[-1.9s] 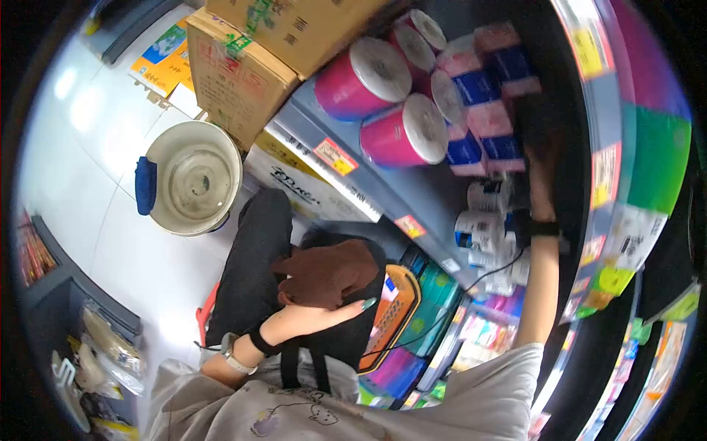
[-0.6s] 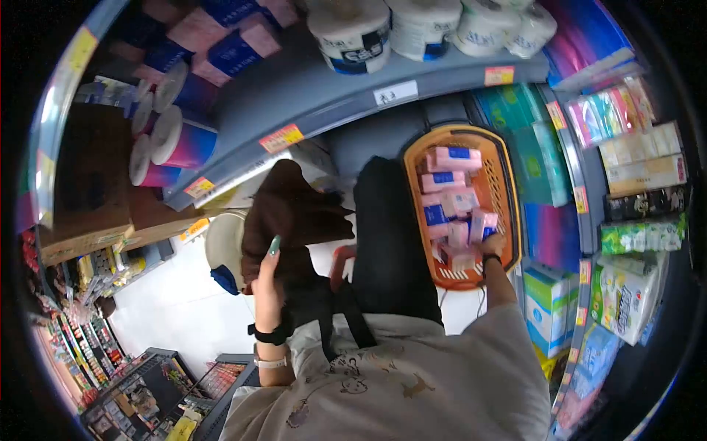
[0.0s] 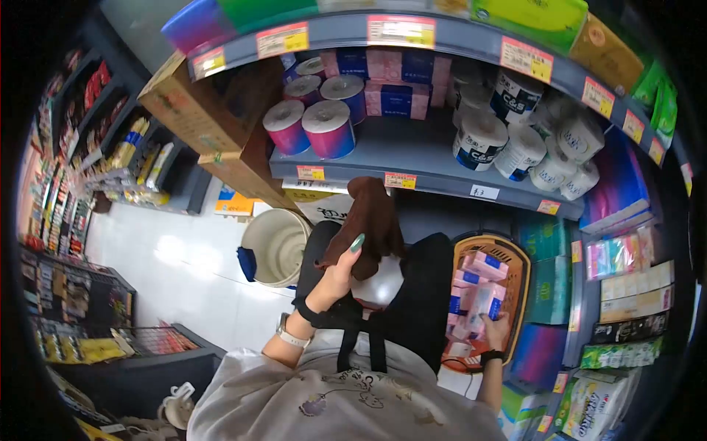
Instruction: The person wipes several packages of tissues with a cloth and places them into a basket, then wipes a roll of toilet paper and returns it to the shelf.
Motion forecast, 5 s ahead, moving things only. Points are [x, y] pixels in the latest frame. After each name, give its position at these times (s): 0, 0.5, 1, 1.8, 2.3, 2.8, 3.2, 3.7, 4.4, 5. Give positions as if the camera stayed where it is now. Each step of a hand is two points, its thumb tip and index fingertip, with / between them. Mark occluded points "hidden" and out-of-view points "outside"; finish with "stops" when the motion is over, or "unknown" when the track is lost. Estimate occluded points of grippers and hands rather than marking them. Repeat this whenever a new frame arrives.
brown cloth: [370, 224] [363, 241] [362, 265] [334, 251] [343, 263] [333, 246] [319, 241] [370, 257] [336, 239] [325, 220]
pink and blue tissue pack: [486, 304] [420, 244] [398, 234] [390, 227] [402, 265] [378, 258] [368, 265] [415, 245] [365, 196] [405, 34]
left hand: [350, 252]/[360, 235] [383, 286]/[399, 266] [411, 307]/[409, 270] [370, 280]/[384, 249] [363, 276]/[399, 268] [368, 265]/[389, 266] [331, 240]/[358, 228] [399, 302]/[407, 287] [346, 239]/[368, 238] [335, 220]/[352, 224]
right hand: [483, 316]/[499, 313] [406, 299]/[445, 257] [396, 263]/[421, 228] [396, 245]/[439, 215] [430, 267]/[416, 243] [394, 252]/[406, 227] [378, 294]/[400, 246] [446, 254]/[423, 232] [395, 233]/[411, 187] [442, 38]/[438, 27]

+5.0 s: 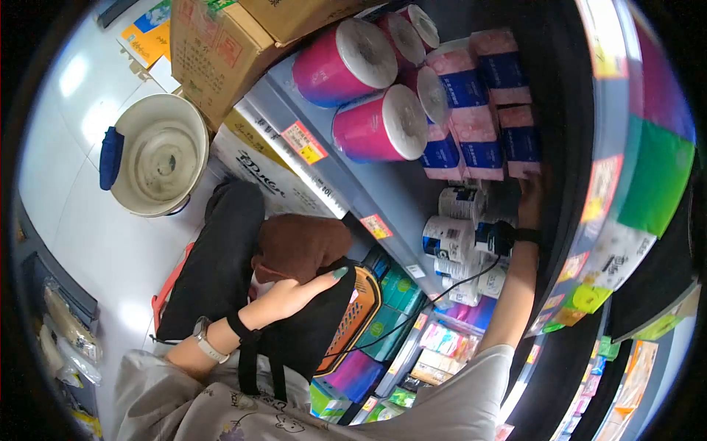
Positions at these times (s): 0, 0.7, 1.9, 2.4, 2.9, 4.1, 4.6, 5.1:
brown cloth: [300, 247] [300, 229] [295, 227] [293, 226] [302, 242] [341, 281] [359, 291] [361, 334]
pink and blue tissue pack: [519, 141] [514, 130] [515, 132] [514, 128] [526, 158] stops
pink and blue tissue pack: hidden hidden hidden hidden hidden [311, 327] [310, 330] [387, 352]
left hand: [332, 275]/[336, 278] [329, 260]/[331, 266] [321, 262]/[323, 270] [322, 257]/[322, 265] [323, 272]/[323, 290] [338, 292]/[333, 274] [355, 305]/[350, 285] [354, 346]/[356, 329]
right hand: [527, 178]/[534, 166] [530, 154]/[534, 150] [542, 151]/[545, 153] [534, 152]/[518, 144] [508, 218]/[516, 207] [296, 322]/[306, 318] [310, 328]/[318, 326] [388, 382]/[403, 358]

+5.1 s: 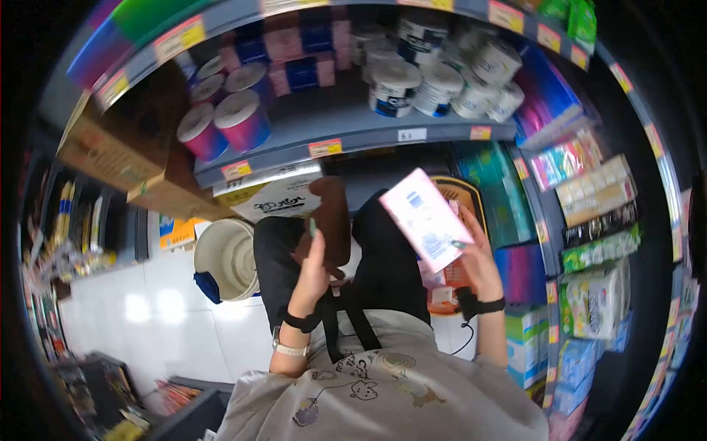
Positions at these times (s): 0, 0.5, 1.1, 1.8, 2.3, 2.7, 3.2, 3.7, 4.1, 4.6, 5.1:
brown cloth: [328, 220] [293, 234] [300, 254] [288, 222] [305, 239] [286, 242] [288, 253] [284, 243] [297, 248] [252, 227] [253, 214]
pink and blue tissue pack: [425, 219] [328, 209] [321, 225] [330, 233] [339, 209] [340, 242] [340, 277] [352, 222] [341, 222] [272, 130] [224, 38]
left hand: [315, 233]/[332, 222] [338, 268]/[340, 245] [301, 243]/[317, 223] [311, 245]/[327, 230] [330, 252]/[342, 239] [338, 268]/[346, 255] [319, 258]/[327, 243] [309, 244]/[330, 234] [331, 257]/[331, 243] [262, 225]/[277, 219] [260, 216]/[274, 208]
right hand: [457, 248]/[461, 212] [335, 223]/[347, 176] [331, 236]/[339, 181] [345, 268]/[334, 233] [382, 211]/[344, 196] [383, 228]/[356, 225] [356, 269]/[345, 259] [397, 224]/[371, 202] [397, 180]/[381, 159] [330, 120]/[334, 85] [259, 23]/[266, 2]

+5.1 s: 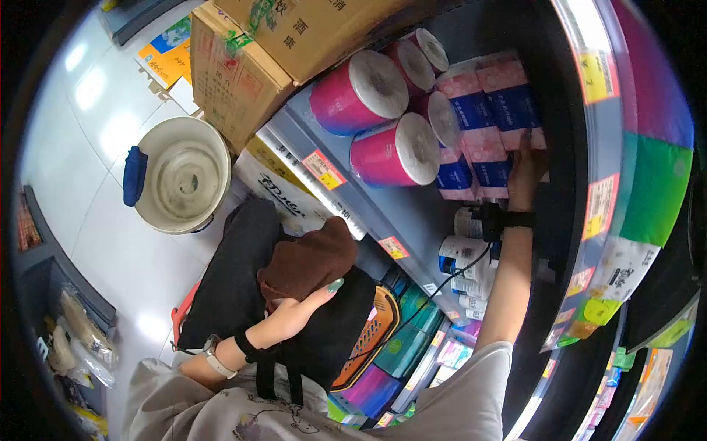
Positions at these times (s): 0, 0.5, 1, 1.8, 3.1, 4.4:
brown cloth: [309, 261] [310, 259] [329, 292] [355, 320] [348, 382] [326, 371]
pink and blue tissue pack: [511, 105] [510, 102] [508, 134] hidden hidden hidden
pink and blue tissue pack: hidden hidden hidden [310, 345] [410, 356] [367, 378]
left hand: [329, 290]/[337, 284] [327, 286]/[339, 285] [334, 324]/[340, 313] [353, 319]/[351, 302] [354, 414]/[354, 397] [339, 379]/[352, 362]
right hand: [521, 136]/[540, 131] [520, 132]/[543, 134] [438, 324]/[457, 309] [302, 347]/[312, 348] [392, 380]/[405, 349] [389, 388]/[401, 359]

